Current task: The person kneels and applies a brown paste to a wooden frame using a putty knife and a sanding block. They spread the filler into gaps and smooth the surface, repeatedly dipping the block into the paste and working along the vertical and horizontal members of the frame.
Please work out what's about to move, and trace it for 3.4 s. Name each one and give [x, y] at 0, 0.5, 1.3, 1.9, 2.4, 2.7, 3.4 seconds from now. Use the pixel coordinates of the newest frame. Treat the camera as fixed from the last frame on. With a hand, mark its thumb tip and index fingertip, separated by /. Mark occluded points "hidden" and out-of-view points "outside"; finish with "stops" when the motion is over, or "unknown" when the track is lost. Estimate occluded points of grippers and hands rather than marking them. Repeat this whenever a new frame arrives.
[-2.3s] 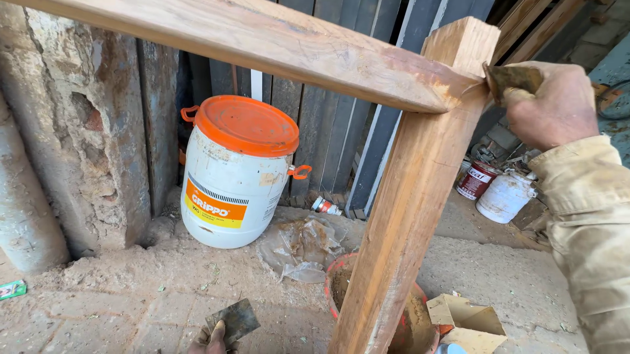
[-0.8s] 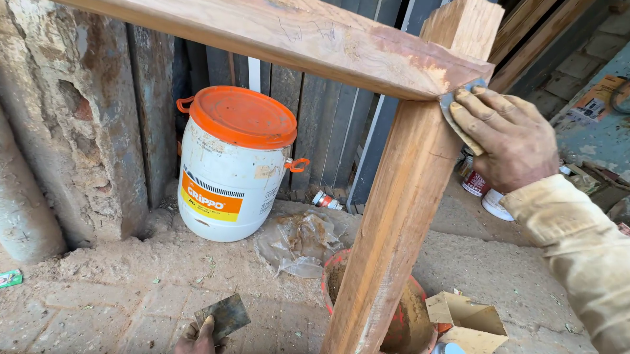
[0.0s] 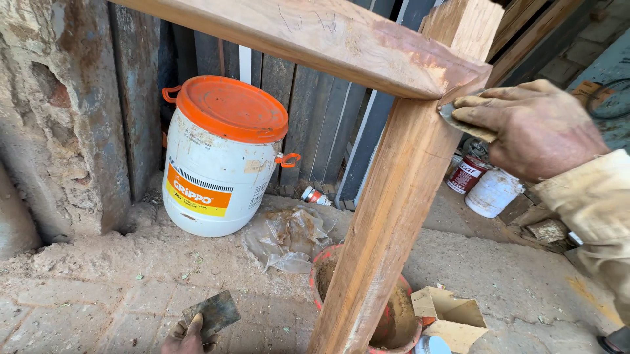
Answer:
paste-smeared metal putty blade: [465, 122] [474, 88] [455, 110] [414, 107] [411, 123] [445, 88] [454, 92]
dark metal putty blade: [214, 314] [218, 311] [217, 310] [217, 312] [217, 311] [218, 310] [228, 306]
left hand: [200, 315]/[201, 320] [204, 313]/[204, 319] [201, 313]/[203, 317] [205, 314]/[206, 318] [203, 314]/[205, 318] [204, 313]/[206, 317] [212, 310]/[215, 315]
right hand: [501, 137]/[463, 107] [479, 104]/[472, 77] [445, 123]/[434, 102] [414, 141]/[416, 100] [417, 146]/[410, 109] [449, 97]/[447, 76] [442, 94]/[440, 99]

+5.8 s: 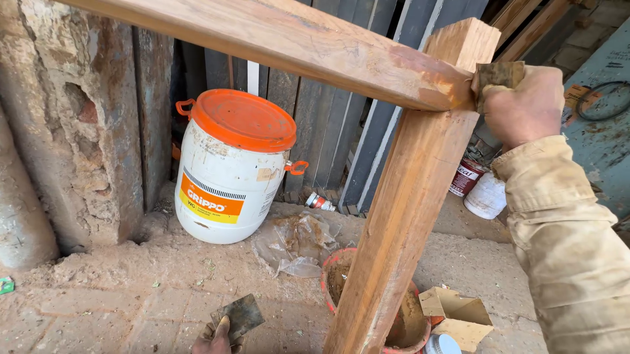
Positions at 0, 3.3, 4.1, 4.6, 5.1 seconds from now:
paste-smeared metal putty blade: [498, 79] [423, 71] [393, 82] [394, 96] [429, 68]
right hand: [484, 88]/[484, 87] [431, 82]/[423, 65] [406, 102]/[400, 71] [410, 102]/[399, 79] [427, 76]/[425, 75]

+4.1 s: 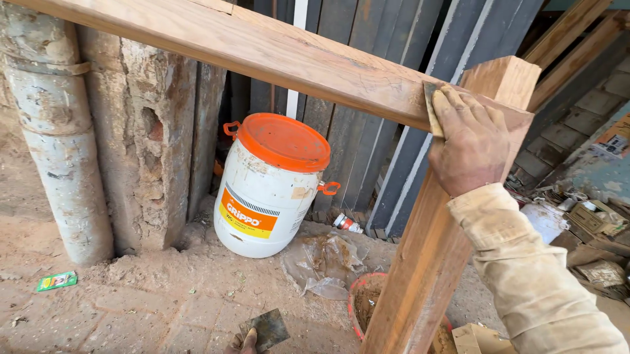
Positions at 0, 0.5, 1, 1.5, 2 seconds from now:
paste-smeared metal putty blade: [433, 108] [434, 121] [469, 94] [433, 69] [411, 112]
right hand: [446, 126]/[440, 98] [450, 127]/[439, 105] [466, 102]/[465, 101] [431, 86]/[421, 68] [416, 136]/[411, 105]

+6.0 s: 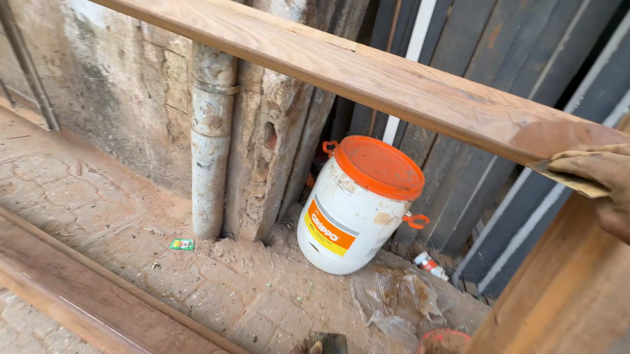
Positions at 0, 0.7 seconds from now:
paste-smeared metal putty blade: [571, 180] outside
dark metal putty blade: [330, 344] outside
left hand: [319, 340]/[320, 336] outside/[440, 353]
right hand: [571, 176]/[543, 159] outside

